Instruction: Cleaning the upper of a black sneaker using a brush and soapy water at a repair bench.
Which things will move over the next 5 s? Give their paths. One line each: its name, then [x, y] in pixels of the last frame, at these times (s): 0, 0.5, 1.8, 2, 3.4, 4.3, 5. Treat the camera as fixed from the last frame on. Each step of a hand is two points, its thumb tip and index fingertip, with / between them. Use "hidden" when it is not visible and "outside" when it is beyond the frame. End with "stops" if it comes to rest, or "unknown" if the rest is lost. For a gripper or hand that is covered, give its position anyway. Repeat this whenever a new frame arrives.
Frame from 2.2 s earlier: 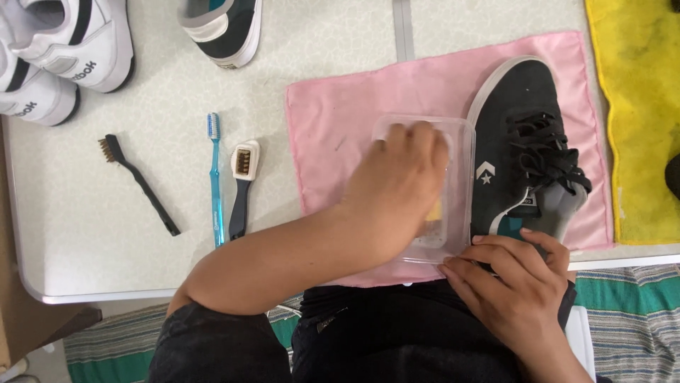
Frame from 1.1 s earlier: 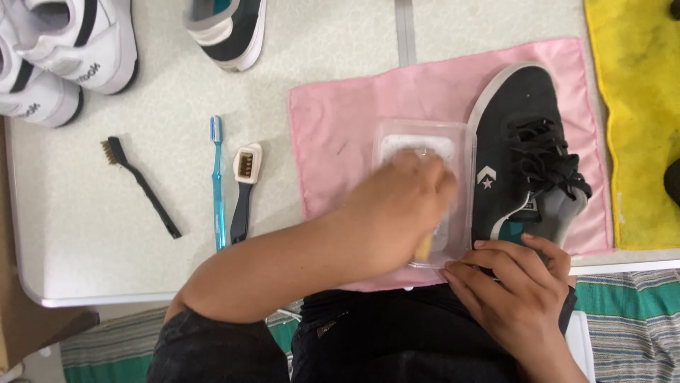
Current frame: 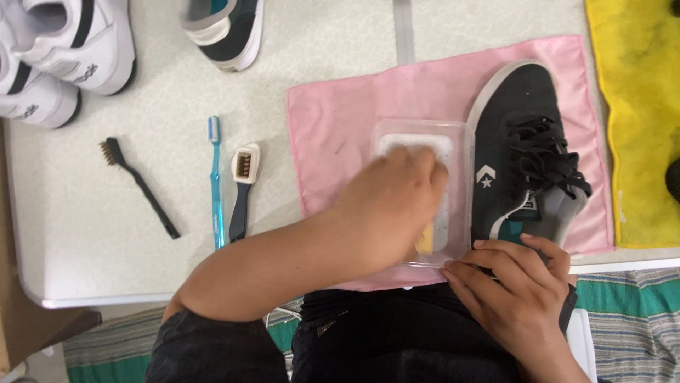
wooden brush with blue bristles: [426, 229] [423, 221] [468, 185] [445, 211] [420, 207] [417, 208] [409, 214]
clear plastic tub of soapy water: [428, 191] [430, 189] [427, 221] [432, 188] [421, 198] [423, 190] [421, 190]
left hand: [402, 220]/[431, 175] [406, 217]/[432, 171] [466, 271]/[489, 115] [442, 274]/[472, 163] [458, 123]/[449, 88] [418, 119]/[444, 116] [411, 122]/[439, 113]
right hand: [445, 257]/[454, 274] [443, 255]/[454, 273] [449, 259]/[465, 281] [448, 259]/[460, 275] [441, 271]/[453, 221] [428, 228]/[427, 160] [430, 221]/[423, 166]

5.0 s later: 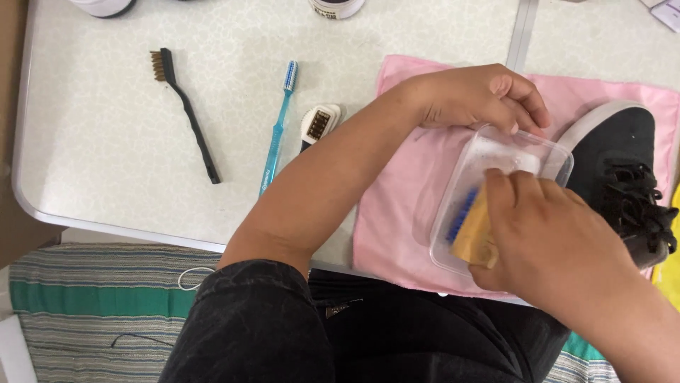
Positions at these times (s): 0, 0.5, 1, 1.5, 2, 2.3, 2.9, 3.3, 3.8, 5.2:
wooden brush with blue bristles: [475, 223] [474, 229] [477, 217] [469, 209] [477, 191] [473, 208] [487, 195] [476, 223] [479, 206] [471, 196]
left hand: [512, 130]/[545, 129] [509, 131]/[542, 131] [509, 128]/[542, 131] [511, 130]/[538, 130] [518, 129]/[537, 128] [510, 124]/[534, 125] [518, 129]/[535, 126] [520, 129]/[535, 127] [518, 130]/[533, 126] [515, 128]/[529, 127]
right hand: [496, 235]/[508, 179] [501, 238]/[506, 184] [485, 250]/[514, 187] [483, 242]/[504, 178] [483, 223]/[506, 165] [481, 227]/[509, 153] [479, 225]/[530, 177] [471, 250]/[519, 190] [483, 231]/[524, 190] [493, 212]/[509, 182]

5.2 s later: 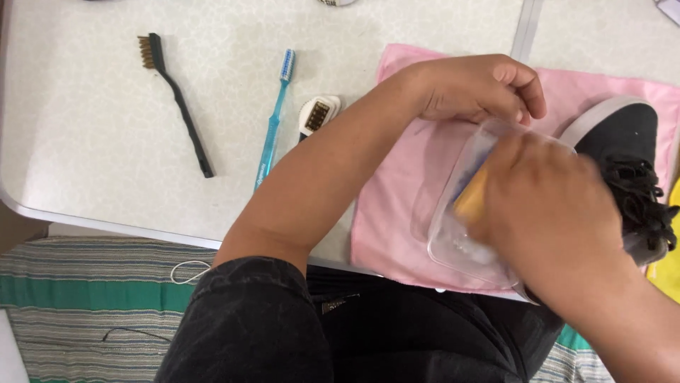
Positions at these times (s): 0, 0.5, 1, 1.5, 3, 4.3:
wooden brush with blue bristles: [474, 191] [492, 197] [487, 216] [471, 227] [483, 221] [562, 203]
right hand: [496, 209]/[514, 178] [501, 223]/[528, 190] [483, 234]/[530, 192] [492, 239]/[515, 193] [494, 225]/[529, 186] [547, 256]/[602, 158]

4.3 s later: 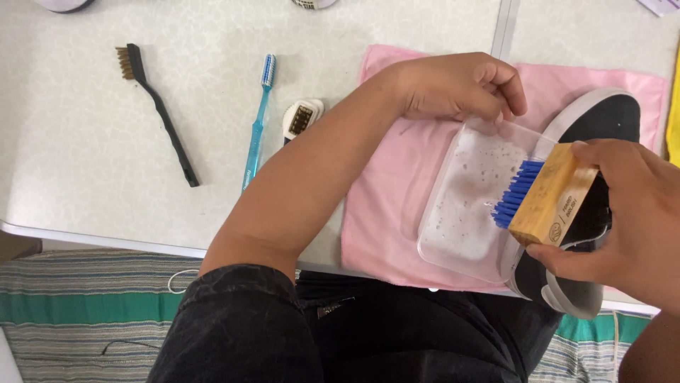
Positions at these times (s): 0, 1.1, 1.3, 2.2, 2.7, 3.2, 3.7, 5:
wooden brush with blue bristles: [546, 195] [462, 223] [469, 203] [461, 215] [470, 218] [462, 224] [454, 193] [459, 233]
right hand: [533, 248]/[582, 148] [469, 239]/[500, 189] [467, 230]/[512, 173] [460, 230]/[504, 173] [473, 236]/[512, 178] [472, 237]/[504, 188] [467, 226]/[488, 170] [479, 228]/[500, 188]

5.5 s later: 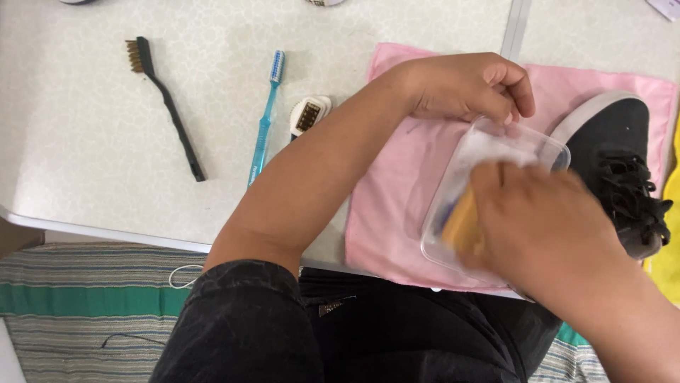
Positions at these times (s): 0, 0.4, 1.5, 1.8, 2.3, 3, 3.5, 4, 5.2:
wooden brush with blue bristles: [462, 221] [461, 232] [472, 220] [451, 221] [465, 197] [475, 205] [481, 193] [596, 156] outside
clear plastic tub of soapy water: [491, 197] [493, 197] [490, 202] [491, 197] [489, 201] [487, 202] [485, 202] [479, 161] [478, 145]
black Converse sneaker: [609, 181] [609, 181] [609, 181] [609, 181] [609, 181] [609, 181] [609, 181] [609, 181] [619, 191]
left hand: [509, 121]/[527, 120] [511, 121]/[529, 121] [509, 124]/[525, 122] [509, 121]/[527, 122] [507, 122]/[528, 121] [507, 122]/[527, 122] [510, 125]/[528, 122] [510, 74]/[522, 64] [646, 311]/[650, 290]
right hand: [469, 252]/[500, 197] [476, 241]/[506, 201] [477, 239]/[517, 190] [451, 251]/[494, 191] [467, 232]/[504, 185] [488, 237]/[508, 197] [496, 237]/[506, 200] [543, 226]/[627, 152] outside

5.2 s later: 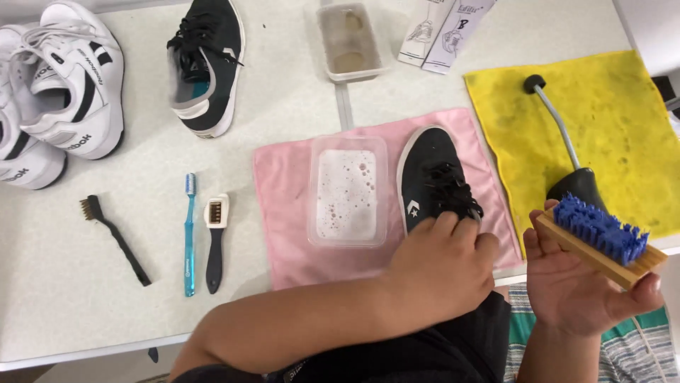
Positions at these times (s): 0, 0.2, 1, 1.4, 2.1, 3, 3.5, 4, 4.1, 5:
wooden brush with blue bristles: [600, 240] [598, 250] [595, 279] [557, 264] [550, 260] [549, 258] [540, 257] [539, 257] [538, 258] [530, 236]
clear plastic tub of soapy water: [347, 191] [347, 191] [347, 191] [347, 191] [341, 185] [328, 185] [303, 145] [287, 92] stops
black Converse sneaker: [436, 191] [437, 201] [470, 250] [466, 249] [460, 246] stops
pink cloth: [391, 202] [391, 202] [391, 202] [391, 202] [391, 202] [391, 202] [391, 202] [391, 202] [391, 202] [371, 206]
left hand: [481, 268]/[474, 252] [469, 261]/[470, 255] [431, 266]/[444, 249] [421, 259]/[417, 253] [301, 182]/[305, 196] [288, 180]/[276, 170] [258, 152]/[266, 156] [247, 97]/[249, 99] [268, 94]/[259, 98] [401, 179]/[388, 137]
right hand: [654, 285]/[581, 208] [655, 291]/[586, 214] [658, 332]/[601, 255] [606, 303]/[571, 248] [598, 299]/[566, 244] [598, 294]/[564, 242] [587, 293]/[549, 238] [583, 292]/[544, 237] [583, 294]/[545, 238] [574, 270]/[538, 218]

